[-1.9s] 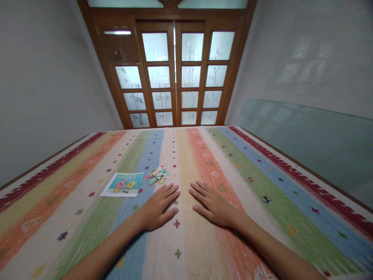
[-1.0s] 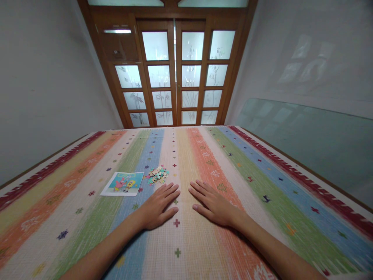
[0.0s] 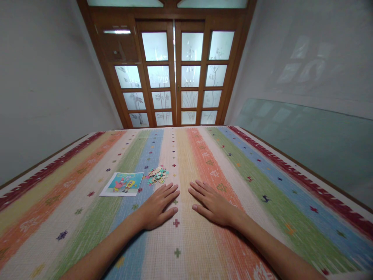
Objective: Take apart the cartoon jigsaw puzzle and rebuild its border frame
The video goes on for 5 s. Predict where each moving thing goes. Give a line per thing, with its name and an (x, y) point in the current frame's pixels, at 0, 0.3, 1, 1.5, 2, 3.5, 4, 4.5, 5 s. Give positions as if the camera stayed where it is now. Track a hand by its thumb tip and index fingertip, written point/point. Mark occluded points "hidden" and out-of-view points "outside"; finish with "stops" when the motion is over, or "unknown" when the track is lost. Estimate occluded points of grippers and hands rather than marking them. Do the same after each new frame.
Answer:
pile of jigsaw pieces: (157, 175) (157, 175) (157, 175) (157, 174) (158, 174) (180, 197) (189, 210) (187, 209) (186, 209)

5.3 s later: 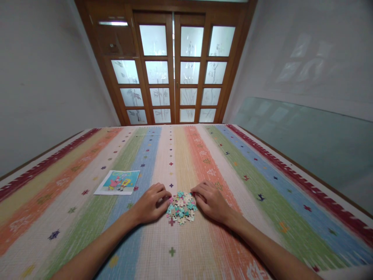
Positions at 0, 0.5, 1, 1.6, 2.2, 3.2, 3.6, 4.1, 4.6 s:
pile of jigsaw pieces: (182, 208) (182, 208) (182, 208) (180, 209) (180, 216) (184, 215) stops
teal jigsaw piece: hidden hidden hidden hidden hidden hidden hidden (176, 203) (157, 183)
left hand: (170, 200)/(171, 201) (169, 199)/(171, 201) (170, 202)/(172, 203) (170, 203)/(172, 204) (165, 219)/(166, 212) (178, 215)/(179, 214) (181, 215)/(187, 213) (175, 200)/(174, 205) (154, 181)/(154, 185)
right hand: (196, 195)/(191, 195) (196, 195)/(191, 200) (196, 197)/(191, 202) (187, 210)/(180, 200) (181, 232)/(173, 208) (186, 222)/(180, 211) (189, 217)/(185, 211) (187, 216)/(183, 211) (187, 213)/(182, 207)

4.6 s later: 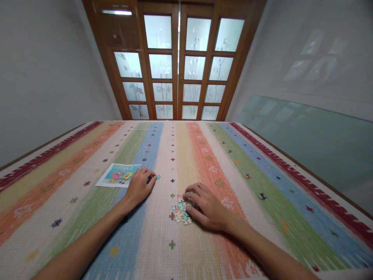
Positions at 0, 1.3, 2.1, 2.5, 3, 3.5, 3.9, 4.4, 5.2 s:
teal jigsaw piece: hidden hidden hidden (179, 205) (161, 177) (160, 173) stops
left hand: (155, 176)/(155, 179) (175, 199)/(177, 202) (177, 211)/(180, 213) (176, 203)/(176, 205) (159, 180)/(161, 180) (160, 183)/(161, 177) (159, 182)/(161, 173) (173, 222)/(176, 219) (165, 187)/(168, 190)

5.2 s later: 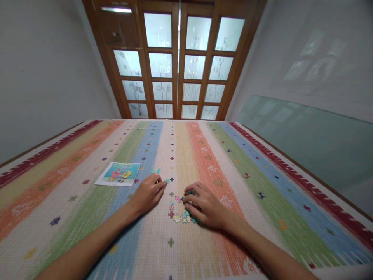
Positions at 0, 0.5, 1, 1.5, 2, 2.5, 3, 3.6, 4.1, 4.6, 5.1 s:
teal jigsaw piece: (168, 181) (165, 171) (163, 170) (163, 171) (163, 171) (163, 171) (163, 171) (163, 170) (159, 169) stops
left hand: (164, 186)/(167, 188) (165, 184)/(165, 175) (162, 182)/(162, 173) (161, 183)/(160, 174) (159, 181)/(155, 172) (158, 181)/(156, 173) (160, 182)/(158, 173) (162, 182)/(163, 173) (160, 180)/(160, 173) stops

